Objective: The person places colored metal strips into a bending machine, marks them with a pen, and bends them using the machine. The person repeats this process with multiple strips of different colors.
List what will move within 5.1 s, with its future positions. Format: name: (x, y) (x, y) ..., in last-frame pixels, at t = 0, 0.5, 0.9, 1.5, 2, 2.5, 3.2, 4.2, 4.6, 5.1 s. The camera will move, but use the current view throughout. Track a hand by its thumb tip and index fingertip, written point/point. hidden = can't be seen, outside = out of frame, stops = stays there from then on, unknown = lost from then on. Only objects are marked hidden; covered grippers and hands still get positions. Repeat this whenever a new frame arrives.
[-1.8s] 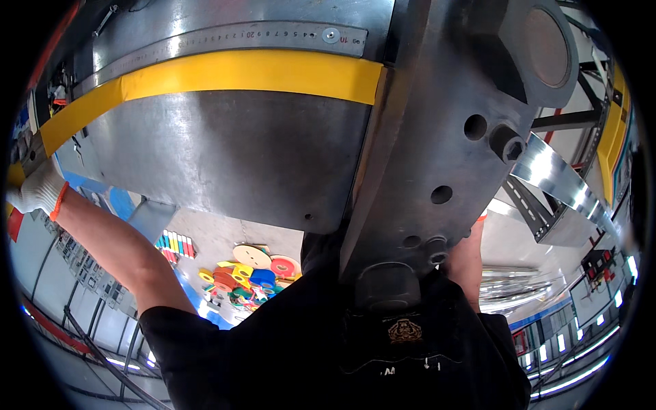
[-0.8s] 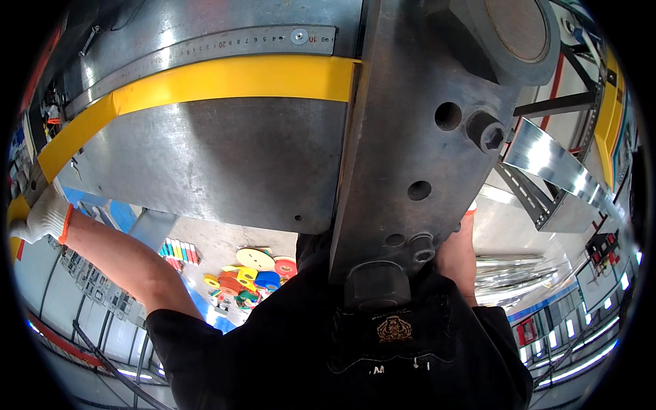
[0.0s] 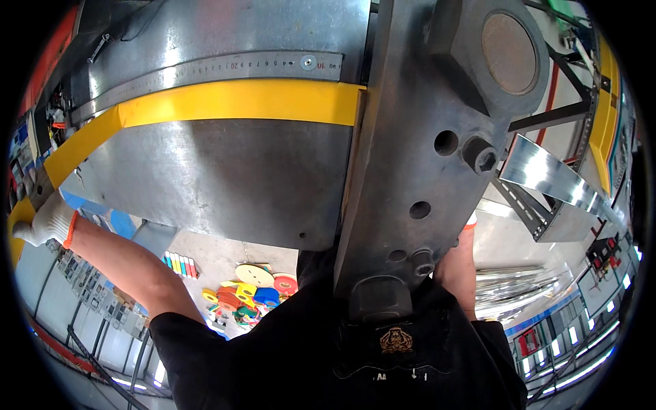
yellow-sleeved bent metal strip: (123, 115) (122, 114) (120, 113) (122, 113) (123, 122) (123, 108) (113, 128) (101, 159) (112, 135) (118, 125)

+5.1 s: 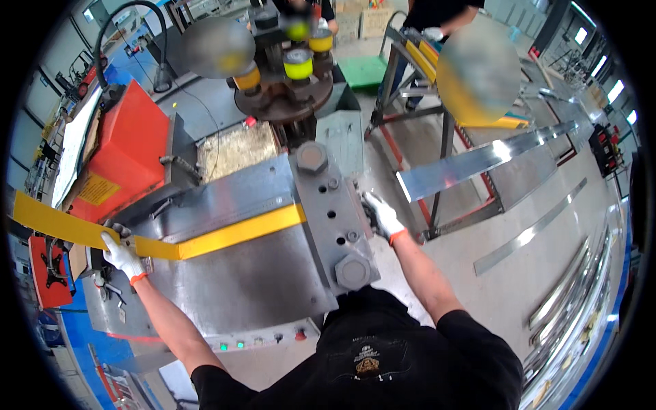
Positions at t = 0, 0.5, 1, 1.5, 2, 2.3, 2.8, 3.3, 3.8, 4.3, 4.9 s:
yellow-sleeved bent metal strip: (178, 251) (188, 263) (185, 330) (159, 362) (200, 330) (229, 370) outside outside (555, 334) (535, 177) (522, 130)
small metal piece with one hole: hidden (352, 184) (374, 218) (398, 262) (424, 296) (443, 334) (437, 379) hidden hidden hidden hidden
marking pen: hidden hidden (393, 218) (413, 260) hidden hidden hidden hidden hidden hidden hidden
left hand: (102, 232)/(108, 222) (90, 248)/(101, 237) (91, 345)/(92, 335) (109, 401)/(115, 390) (115, 387)/(115, 376) (129, 401)/(133, 395) outside (441, 382)/(434, 374) (491, 239)/(487, 248) (464, 106)/(466, 117) (463, 69)/(457, 80)
right hand: (367, 195)/(363, 195) (348, 204)/(346, 196) (384, 219)/(380, 210) (405, 261)/(400, 253) (432, 296)/(431, 285) (447, 337)/(450, 328) (443, 383)/(444, 378) outside (506, 351)/(504, 349) (513, 324)/(510, 324) (510, 319)/(504, 321)

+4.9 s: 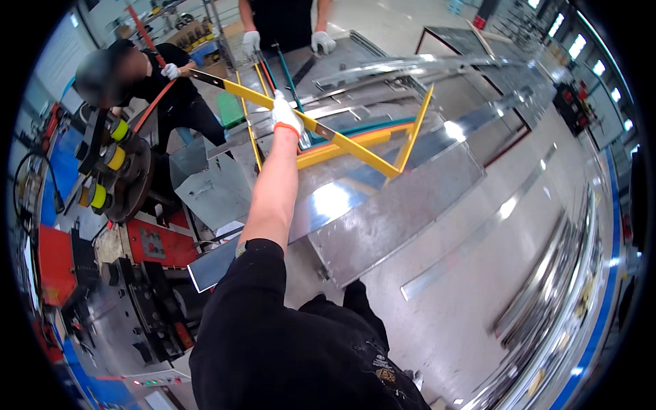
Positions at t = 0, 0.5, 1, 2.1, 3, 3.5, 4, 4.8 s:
yellow-sleeved bent metal strip: (369, 159) (366, 126) (359, 198) hidden hidden hidden hidden hidden
marking pen: hidden hidden (304, 313) outside hidden hidden hidden hidden
left hand: (277, 92)/(286, 104) (295, 93)/(300, 98) (299, 369)/(300, 368) outside outside unknown
right hand: (420, 372)/(415, 372) (474, 257)/(472, 255) (306, 320)/(301, 317) outside outside unknown

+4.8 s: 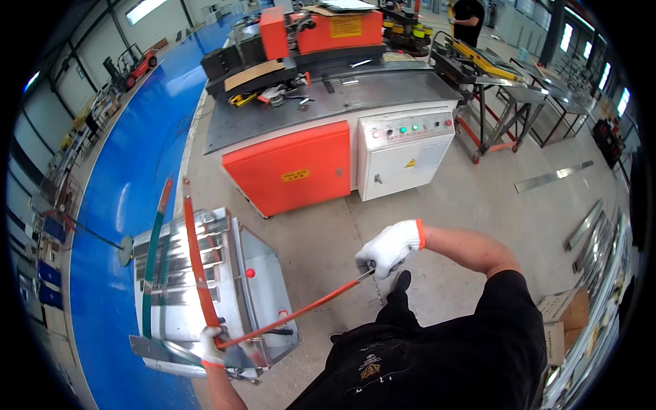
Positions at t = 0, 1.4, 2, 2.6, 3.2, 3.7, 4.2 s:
red-sleeved bent metal strip: (213, 326) (336, 79) (339, 73) (345, 67) (370, 57) (372, 61) (374, 64)
metal template plate with two holes: (351, 82) (351, 82) (351, 82) (349, 81) (383, 90) (410, 93) (414, 91)
left hand: (219, 329)/(221, 320) (308, 62)/(307, 63) (309, 65)/(304, 65) (355, 86)/(343, 79) (386, 91)/(376, 80) (411, 99)/(407, 85) (413, 99)/(409, 83)
right hand: (387, 274)/(371, 269) (415, 96)/(412, 88) (418, 97)/(422, 89) (416, 95)/(419, 88) stops

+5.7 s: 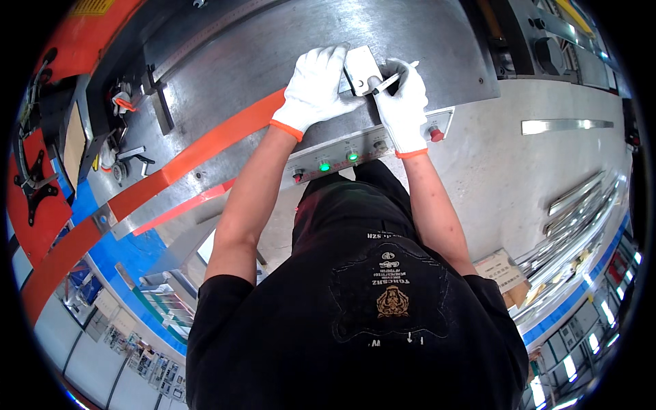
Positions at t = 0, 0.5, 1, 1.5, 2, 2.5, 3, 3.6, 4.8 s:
marking pen: (394, 78) (412, 77) (366, 88) (414, 81) (398, 74) (367, 75) (362, 78) (426, 52) (389, 63)
left hand: (359, 97)/(346, 45) (339, 99)/(338, 75) (340, 96)/(340, 71) (353, 101)/(346, 67) (392, 109)/(372, 80) (393, 108)/(376, 83) (391, 104)/(379, 86) (386, 103)/(373, 73) (161, 185)/(150, 182)
right hand: (374, 79)/(389, 64) (393, 71)/(408, 54) (359, 88)/(359, 75) (404, 79)/(409, 64) (385, 72)/(384, 60) (360, 78)/(358, 64) (352, 82)/(353, 70) (410, 48)/(407, 31) (378, 71)/(375, 52)

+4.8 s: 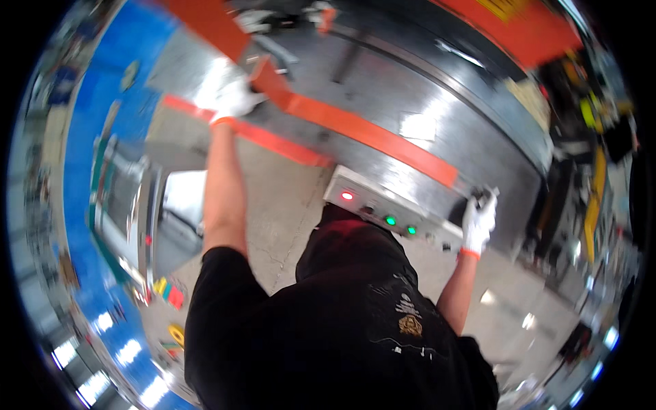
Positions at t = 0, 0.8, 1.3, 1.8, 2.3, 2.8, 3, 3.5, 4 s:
red-sleeved bent metal strip: (290, 104) (321, 108) (327, 110) (332, 110) (314, 106) (314, 104) (313, 104) (335, 111) (322, 110)
marking pen: (486, 199) (480, 199) (481, 201) (486, 205) (478, 206) (484, 190) (480, 183) (487, 191) (484, 190)
left hand: (260, 99)/(252, 85) (452, 175)/(449, 160) (444, 187)/(455, 166) (444, 189)/(457, 167) (446, 190)/(458, 170) (447, 189)/(458, 171) (448, 189)/(457, 171) (444, 202)/(438, 178) (445, 193)/(455, 165)
right hand: (476, 197)/(484, 186) (473, 202)/(482, 192) (470, 202)/(482, 193) (477, 203)/(488, 197) (475, 200)/(479, 194) (479, 184)/(478, 182) (475, 179)/(477, 179) (469, 197)/(480, 186) (465, 196)/(478, 184)

